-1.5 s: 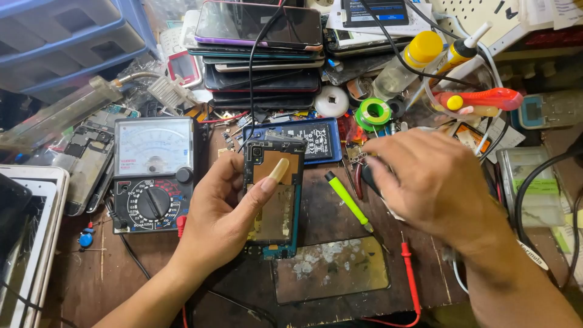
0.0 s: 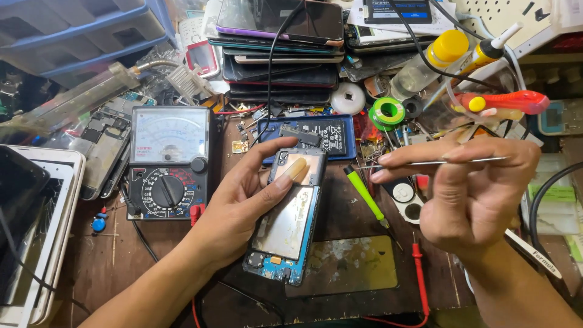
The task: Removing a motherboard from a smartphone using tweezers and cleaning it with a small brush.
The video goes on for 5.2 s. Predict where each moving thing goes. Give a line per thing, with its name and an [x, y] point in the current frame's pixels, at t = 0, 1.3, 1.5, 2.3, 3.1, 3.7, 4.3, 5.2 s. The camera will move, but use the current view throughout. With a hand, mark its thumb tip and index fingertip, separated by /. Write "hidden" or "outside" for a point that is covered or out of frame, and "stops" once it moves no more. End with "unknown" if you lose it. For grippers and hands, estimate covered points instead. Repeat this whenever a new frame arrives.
opened smartphone chassis: [286, 217] [290, 214] [292, 213] [290, 215] [287, 222] [291, 228] [298, 246] [292, 220]
blue-green phone motherboard: [309, 223] [320, 216] [321, 214] [318, 217] [314, 222] [308, 191] [301, 196] [309, 185]
black motherboard cover with copper patch: [300, 168] [297, 165] [297, 165] [300, 167] [303, 173] [302, 170] [315, 188] [319, 137]
metal tweezers: [433, 162] [391, 229] [387, 231] [368, 242] [367, 249] [400, 233] [386, 242] [375, 184]
left hand: [288, 180]/[298, 143] [289, 177]/[291, 146] [289, 179]/[291, 146] [290, 179]/[298, 148] [291, 183]/[305, 152] [287, 176]/[297, 157] [310, 205]/[315, 178] [309, 231]/[306, 170]
right hand: [448, 159]/[463, 157] [365, 216]/[368, 208] [361, 219]/[362, 210] [350, 207]/[338, 184] [351, 217]/[349, 229] [370, 220]/[370, 213] [337, 208]/[329, 187] [342, 145]/[327, 129]

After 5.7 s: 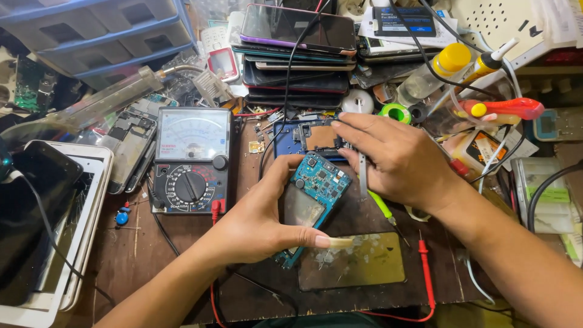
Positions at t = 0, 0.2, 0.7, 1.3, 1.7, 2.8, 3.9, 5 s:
opened smartphone chassis: [304, 209] [304, 201] [309, 200] [308, 198] [308, 187] [306, 164] [322, 193] [324, 193]
blue-green phone motherboard: [322, 180] [320, 178] [332, 186] [332, 181] [327, 166] [263, 151] [291, 207] [292, 208]
metal tweezers: [363, 173] [408, 167] [448, 178] [425, 152] [440, 175] [410, 172] [424, 142] [413, 147]
small black camera module: [312, 162] [312, 161] [331, 167] [332, 165] [322, 148] [250, 167] hidden hidden
left hand: [328, 239]/[314, 165] [330, 231]/[304, 154] [315, 222]/[322, 156] [322, 217]/[322, 158] [331, 208]/[314, 139] [270, 162]/[274, 133] [314, 187]/[312, 169] [316, 191]/[313, 174]
right hand: [343, 150]/[335, 127] [405, 153]/[390, 133] [414, 170]/[401, 159] [378, 161]/[372, 156] [391, 180]/[383, 170] [371, 194]/[361, 185] [387, 152]/[380, 147] [384, 162]/[379, 153]

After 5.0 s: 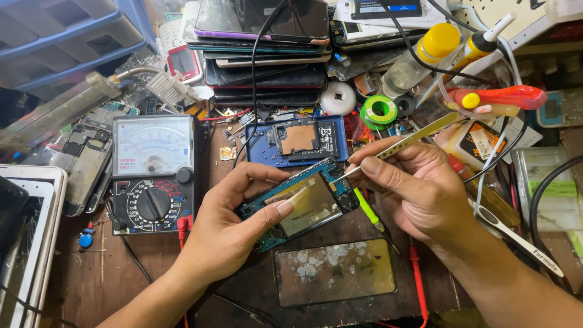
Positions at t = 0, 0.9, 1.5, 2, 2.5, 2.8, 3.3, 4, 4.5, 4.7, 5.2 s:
opened smartphone chassis: [299, 205] [299, 207] [294, 200] [294, 199] [295, 201] [296, 203] [299, 207] [307, 235] [280, 196] [273, 173] [281, 145]
blue-green phone motherboard: [263, 223] [264, 225] [259, 220] [260, 220] [261, 222] [261, 225] [266, 232] [275, 243] [302, 201] [322, 172] [325, 165]
metal tweezers: [396, 148] [391, 151] [416, 142] [421, 144] [409, 142] [411, 142] [432, 172] [374, 236] [427, 195] [453, 184] [460, 182]
left hand: [289, 203]/[286, 183] [290, 205]/[289, 185] [282, 194]/[279, 174] [282, 193]/[278, 173] [287, 201]/[284, 173] [290, 206]/[287, 178] [281, 197]/[294, 186] [294, 216]/[313, 209] [286, 204]/[281, 162] [285, 205]/[258, 140] [289, 162]/[267, 118]
right hand: [366, 165]/[359, 155] [361, 170]/[355, 162] [384, 155]/[375, 148] [376, 156]/[369, 151] [379, 156]/[370, 152] [383, 157]/[372, 151] [394, 159]/[376, 151] [325, 205]/[323, 192] [372, 172]/[374, 156] [400, 146]/[404, 139] [407, 143]/[413, 135]

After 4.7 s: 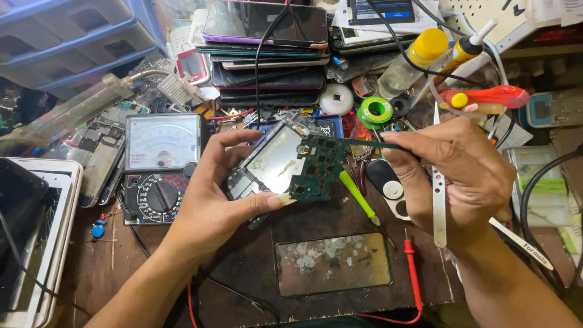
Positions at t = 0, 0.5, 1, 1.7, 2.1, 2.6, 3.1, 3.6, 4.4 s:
opened smartphone chassis: [271, 168] [278, 141] [270, 143] [298, 136] [294, 137] [292, 126] [285, 125] [278, 134] [278, 134]
blue-green phone motherboard: [317, 168] [320, 161] [319, 169] [309, 175] [306, 170] [311, 157] [315, 143] [308, 138] [294, 208]
metal tweezers: [438, 178] [445, 176] [443, 171] [430, 178] [421, 174] [428, 167] [430, 164] [423, 183] [385, 192]
left hand: [283, 199]/[258, 138] [286, 158]/[266, 117] [269, 159]/[253, 123] [292, 139]/[291, 111] [286, 129]/[276, 118] [284, 146]/[289, 115] [280, 151]/[286, 144] [292, 196]/[277, 147] [287, 192]/[285, 200]
right hand: [389, 143]/[393, 136] [396, 141]/[401, 133] [392, 147]/[398, 131] [380, 153]/[382, 142] [369, 149]/[373, 137] [378, 139]/[382, 129] [385, 131]/[390, 124] [373, 146]/[376, 141] [336, 175]/[344, 174]

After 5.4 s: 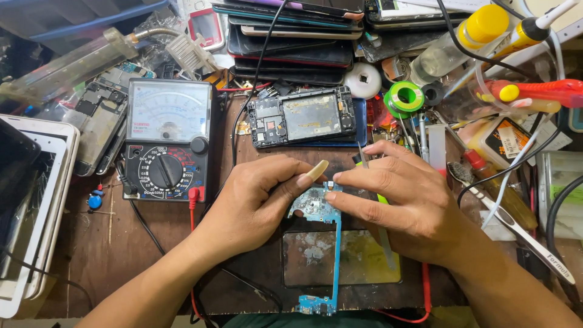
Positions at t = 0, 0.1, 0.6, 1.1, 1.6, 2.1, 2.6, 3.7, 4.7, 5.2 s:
blue-green phone motherboard: [315, 205] [316, 204] [338, 178] [326, 183] [333, 192] [334, 192] [337, 181] [322, 176] [321, 179] [325, 182]
metal tweezers: [376, 208] [377, 209] [402, 198] [380, 206] [370, 191] [369, 191] [393, 200] [412, 169] [422, 151] [416, 153]
small black camera module: hidden hidden [335, 157] [332, 164] hidden hidden hidden [341, 164] [339, 166] [343, 173]
left hand: [311, 177]/[318, 183] [313, 175]/[325, 177] [316, 216]/[319, 153] [315, 216]/[319, 153] [316, 215]/[325, 165] [321, 217]/[328, 164] [311, 199]/[334, 185] [311, 188]/[337, 166] [313, 185]/[335, 169] [317, 191]/[338, 178]
right hand: [352, 208]/[331, 199] [353, 205]/[331, 199] [371, 190]/[356, 183] [351, 212]/[334, 203] [334, 217]/[339, 166] [334, 220]/[347, 161] [345, 207]/[347, 164] [388, 168]/[377, 128] [380, 156]/[375, 149] [373, 158]/[367, 156]

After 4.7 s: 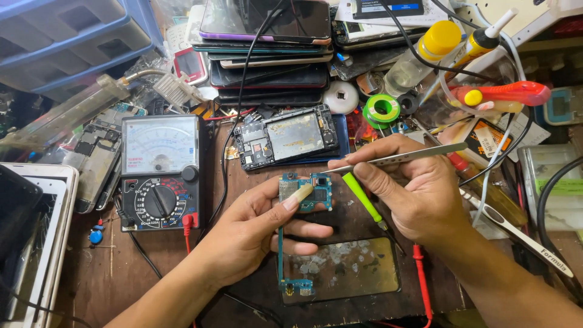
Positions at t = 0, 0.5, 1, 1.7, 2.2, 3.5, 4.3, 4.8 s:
blue-green phone motherboard: [305, 194] [310, 197] [309, 197] [308, 198] [307, 197] [304, 195] [308, 199] [293, 191]
metal tweezers: [394, 159] [390, 162] [389, 161] [387, 161] [382, 159] [413, 163] [372, 213] [386, 200]
small black camera module: [322, 180] [326, 187] [325, 187] [326, 188] [325, 187] [321, 183] [319, 185] [333, 173]
left hand: [296, 201]/[320, 183] [300, 206]/[323, 191] [300, 207]/[322, 193] [301, 209]/[320, 196] [301, 208]/[320, 196] [297, 206]/[320, 186] [302, 207]/[324, 195] [285, 199]/[303, 176]
right hand: [355, 168]/[351, 161] [350, 171]/[345, 169] [349, 172]/[345, 170] [350, 171]/[344, 171] [347, 171]/[341, 169] [379, 160]/[365, 166] [327, 189]/[324, 184] [337, 180]/[336, 168]

